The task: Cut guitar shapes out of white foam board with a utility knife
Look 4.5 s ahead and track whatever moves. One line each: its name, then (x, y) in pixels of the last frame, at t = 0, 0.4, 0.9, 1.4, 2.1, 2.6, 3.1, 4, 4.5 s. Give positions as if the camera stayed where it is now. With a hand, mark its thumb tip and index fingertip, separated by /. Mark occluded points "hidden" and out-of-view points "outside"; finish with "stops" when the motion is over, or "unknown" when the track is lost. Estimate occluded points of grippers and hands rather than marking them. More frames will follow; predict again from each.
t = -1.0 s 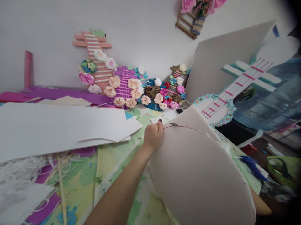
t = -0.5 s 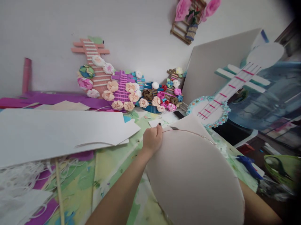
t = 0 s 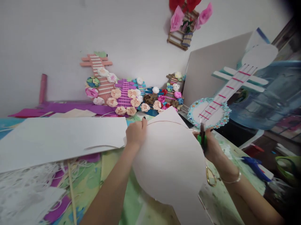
white guitar-shaped foam board: (170, 167) (170, 159) (164, 154) (163, 154) (167, 149) (167, 142) (153, 166) (140, 167) (149, 161)
green utility knife: (202, 138) (208, 153) (201, 157) (198, 160) (205, 136) (251, 106) (229, 122) (215, 132) (171, 141)
left hand: (145, 119)/(145, 130) (157, 121)/(157, 120) unknown
right hand: (200, 131)/(190, 137) (196, 141)/(198, 141) (194, 145)/(194, 143) (194, 145)/(192, 144) (194, 135)/(194, 138) unknown

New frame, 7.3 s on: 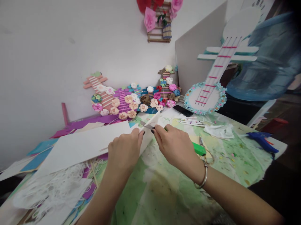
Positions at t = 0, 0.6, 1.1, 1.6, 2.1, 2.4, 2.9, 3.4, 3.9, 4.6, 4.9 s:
white guitar-shaped foam board: (146, 137) (147, 138) (147, 138) (138, 145) (139, 141) (140, 141) (139, 141) (140, 141) (140, 142) (138, 141) (137, 143)
green utility knife: (181, 141) (179, 139) (181, 141) (173, 138) (152, 126) (153, 125) (152, 124) (154, 125) (155, 126) (155, 125) (151, 124)
left hand: (141, 133)/(135, 138) (142, 135)/(135, 140) (141, 135)/(135, 141) (139, 126)/(133, 128) (131, 126)/(133, 126) (134, 126)/(134, 128) (134, 126)/(133, 128) (133, 127)/(133, 129) (133, 127)/(133, 129) (133, 128)/(131, 130) (133, 126)/(130, 129)
right hand: (156, 132)/(159, 134) (154, 130)/(158, 133) (157, 131)/(161, 133) (150, 127)/(153, 129) (154, 133)/(154, 127) (155, 132)/(158, 128) (154, 131)/(158, 127) (157, 132)/(160, 128) (159, 132)/(161, 129) (158, 132)/(161, 129) (156, 130)/(158, 129)

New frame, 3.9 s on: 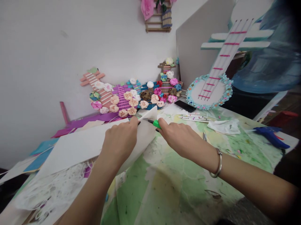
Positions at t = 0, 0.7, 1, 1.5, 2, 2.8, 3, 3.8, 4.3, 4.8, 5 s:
white guitar-shaped foam board: (140, 141) (138, 141) (136, 143) (137, 141) (138, 140) (132, 144) (132, 144) (135, 142) (136, 142) (134, 144) (132, 145)
green utility knife: (156, 124) (156, 123) (152, 122) (150, 121) (154, 123) (150, 123) (146, 121) (157, 123) (159, 124) (158, 125) (154, 126)
left hand: (132, 126)/(133, 128) (131, 127)/(130, 129) (132, 125)/(129, 128) (134, 120)/(132, 123) (137, 121)/(132, 122) (132, 121)/(127, 125) (132, 120)/(126, 125) (136, 120)/(130, 123) (136, 120)/(130, 123) (135, 121)/(130, 125) (136, 120)/(128, 126)
right hand: (160, 131)/(163, 127) (159, 131)/(162, 128) (157, 129)/(159, 127) (155, 127)/(158, 126) (156, 130)/(160, 126) (154, 129)/(157, 127) (150, 128)/(154, 125) (158, 130)/(161, 126) (160, 130)/(163, 127) (161, 132)/(164, 129) (157, 133)/(160, 130)

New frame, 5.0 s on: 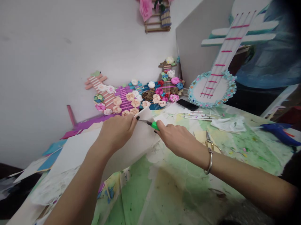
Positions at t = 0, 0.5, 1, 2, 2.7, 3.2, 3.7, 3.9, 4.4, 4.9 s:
green utility knife: (155, 126) (150, 124) (152, 123) (159, 125) (152, 125) (156, 125) (152, 121) (152, 120) (155, 121) (154, 122)
left hand: (137, 120)/(130, 126) (135, 119)/(130, 123) (136, 118)/(130, 122) (139, 119)/(133, 122) (136, 121)/(129, 125) (138, 120)/(131, 123) (140, 118)/(134, 120) (139, 116)/(133, 119) (139, 116)/(134, 119) (136, 115)/(131, 118)
right hand: (158, 132)/(161, 129) (154, 129)/(157, 128) (156, 129)/(157, 125) (160, 132)/(164, 130) (156, 131)/(158, 127) (156, 131)/(160, 129) (153, 127)/(159, 126) (154, 126)/(158, 124) (157, 126)/(160, 124) (155, 126)/(157, 123)

